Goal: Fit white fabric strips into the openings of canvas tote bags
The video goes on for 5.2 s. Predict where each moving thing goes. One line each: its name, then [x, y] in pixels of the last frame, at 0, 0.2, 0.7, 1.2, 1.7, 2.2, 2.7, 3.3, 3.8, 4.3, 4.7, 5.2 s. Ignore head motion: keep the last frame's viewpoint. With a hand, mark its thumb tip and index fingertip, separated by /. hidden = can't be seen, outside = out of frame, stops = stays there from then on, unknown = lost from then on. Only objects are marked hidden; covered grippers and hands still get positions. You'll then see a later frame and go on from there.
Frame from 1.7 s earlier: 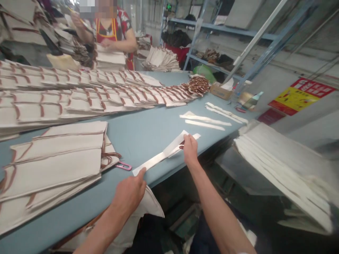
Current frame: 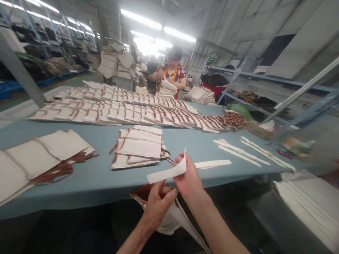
white fabric strip: [174, 171] [157, 179] [121, 192] [128, 178] [116, 209] [138, 188] [138, 199] [137, 197] [139, 197] [143, 196] [141, 196] [129, 204]
canvas tote bag with brown lining: [169, 215] [169, 215] [169, 215] [169, 215] outside [124, 229] [139, 239] [134, 233] [126, 234] [128, 229] [129, 223] [123, 231]
left hand: [178, 188]/[176, 182] [154, 186]/[157, 191] [128, 196]/[127, 216] [117, 194]/[123, 201] [89, 202]/[99, 230] [125, 194]/[128, 204] [130, 186]/[130, 208] [131, 188]/[120, 210] [131, 189]/[117, 207] [134, 187]/[120, 206] [131, 197]/[133, 203] [121, 196]/[127, 205]
right hand: [181, 149]/[181, 157] [165, 161]/[167, 169] [142, 171]/[141, 175] [129, 172]/[130, 184] [119, 203]/[119, 216] [140, 186]/[138, 196] [138, 196]/[145, 210] [135, 194]/[142, 207] [134, 193]/[141, 203] [137, 193]/[144, 201] [134, 194]/[142, 202] [126, 195]/[134, 206]

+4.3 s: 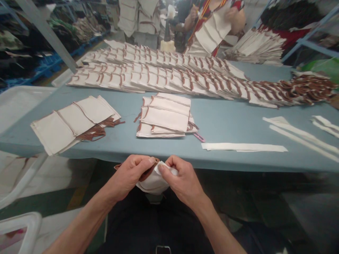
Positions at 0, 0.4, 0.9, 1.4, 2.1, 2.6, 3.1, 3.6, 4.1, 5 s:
white fabric strip: [167, 170] [164, 170] [152, 176] [146, 182] [147, 214] [147, 209] [145, 210] [142, 218] [144, 220] [147, 201]
canvas tote bag with brown lining: [153, 183] [152, 179] [141, 182] [137, 189] [135, 203] [137, 215] [134, 216] [130, 223] [131, 225] [138, 222]
left hand: [157, 160]/[142, 176] [153, 170]/[156, 175] [143, 166]/[150, 176] [146, 172]/[142, 183] [141, 184]/[130, 198] [143, 183]/[130, 193] [140, 179]/[133, 188] [139, 188]/[129, 198] [142, 187]/[132, 198] [146, 169]/[132, 184]
right hand: [160, 166]/[168, 175] [157, 167]/[166, 176] [148, 166]/[157, 178] [147, 177]/[153, 188] [145, 181]/[145, 184] [149, 172]/[147, 179] [152, 177]/[151, 180] [147, 185]/[150, 188] [151, 179]/[150, 185] [145, 176]/[149, 174]

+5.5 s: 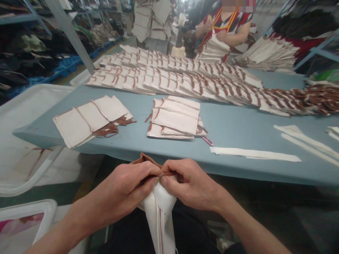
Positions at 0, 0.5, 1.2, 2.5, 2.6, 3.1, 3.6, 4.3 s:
white fabric strip: [165, 200] [165, 204] [169, 201] [170, 207] [174, 213] [166, 231] [176, 224] [204, 211]
canvas tote bag with brown lining: [156, 217] [155, 221] [160, 217] [155, 201] [158, 207] [158, 217] [160, 214] [170, 213]
left hand: [155, 179]/[159, 184] [149, 187]/[160, 187] [168, 182]/[147, 192] [163, 171]/[154, 187] [167, 178]/[160, 193] [167, 202]/[146, 213] [173, 201]/[164, 214] [156, 176]/[155, 190]
right hand: [165, 181]/[166, 187] [164, 183]/[165, 190] [172, 181]/[171, 188] unknown

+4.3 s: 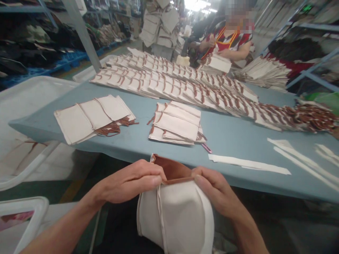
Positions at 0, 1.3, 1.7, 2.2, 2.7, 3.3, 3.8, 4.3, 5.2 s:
white fabric strip: [207, 215] [190, 231] [193, 223] [188, 226] [191, 237] [190, 233] [189, 231] [187, 233] [188, 234]
canvas tote bag with brown lining: [174, 215] [166, 215] [162, 204] [164, 208] [170, 212] [170, 211] [169, 212] [168, 209] [169, 208]
left hand: [163, 178]/[159, 192] [163, 188]/[163, 195] [157, 190]/[157, 196] [163, 188]/[159, 195] [170, 188]/[165, 196] [162, 184]/[159, 190] [163, 180]/[162, 187] [164, 180]/[163, 184] [166, 176]/[165, 175]
right hand: [194, 176]/[199, 191] [167, 196]/[178, 192] [167, 183]/[174, 192] [177, 183]/[178, 192] [177, 183]/[180, 192] [172, 180]/[176, 187] [175, 181]/[177, 185] [171, 182]/[175, 187] [172, 180]/[178, 186]

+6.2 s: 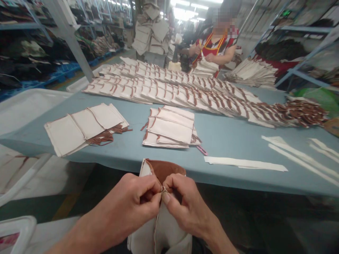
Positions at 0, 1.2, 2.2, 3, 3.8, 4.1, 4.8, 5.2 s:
white fabric strip: [183, 246] outside [177, 251] [181, 247] [181, 243] [181, 242] [189, 244] [187, 237]
canvas tote bag with brown lining: [161, 219] [159, 227] [159, 222] [162, 221] [164, 219] [164, 218] [170, 218] [169, 214]
left hand: [154, 195]/[150, 206] [155, 198]/[151, 209] [156, 199]/[151, 213] [158, 195]/[153, 203] [160, 190]/[155, 203] [158, 189]/[154, 200] [168, 196]/[160, 206] [161, 191]/[156, 198]
right hand: [163, 194]/[169, 199] [170, 195]/[168, 210] [164, 196]/[167, 201] [168, 193]/[168, 198] [168, 191]/[168, 198] [168, 190]/[167, 195] [173, 194]/[175, 201] [171, 188]/[175, 197]

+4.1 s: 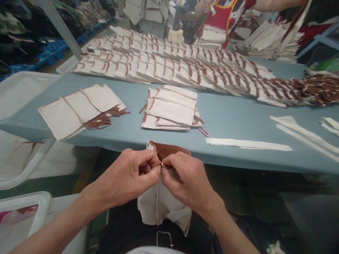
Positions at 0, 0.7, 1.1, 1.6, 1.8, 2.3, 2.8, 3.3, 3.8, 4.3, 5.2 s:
white fabric strip: [179, 214] [186, 216] [184, 210] [184, 211] [187, 210] [200, 197] [199, 166] [180, 138] [173, 131] [170, 138] [166, 138]
canvas tote bag with brown lining: [163, 194] [168, 194] [167, 191] [165, 190] [166, 188] [172, 183] [174, 170] [161, 164] [154, 169] [155, 174] [155, 176]
pink thread snips: [203, 131] [203, 131] [203, 131] [203, 131] [203, 131] [203, 131] [205, 130] [215, 130] [174, 155] [178, 154] [173, 155]
left hand: [156, 169]/[152, 178] [166, 174]/[158, 184] [159, 170]/[154, 176] [163, 158]/[164, 159] [164, 166]/[161, 163] [170, 162]/[153, 165] [168, 151]/[158, 161] [158, 143]/[150, 152] [154, 139]/[151, 149] [156, 139]/[156, 151] [156, 143]/[152, 156]
right hand: [166, 169]/[165, 174] [171, 172]/[173, 179] [170, 167]/[173, 175] [169, 159]/[172, 170] [171, 158]/[171, 167] [172, 151]/[172, 161] [206, 128]/[210, 128] [217, 133]/[223, 137] [170, 157]/[173, 165] [175, 155]/[177, 162] [170, 150]/[172, 160]

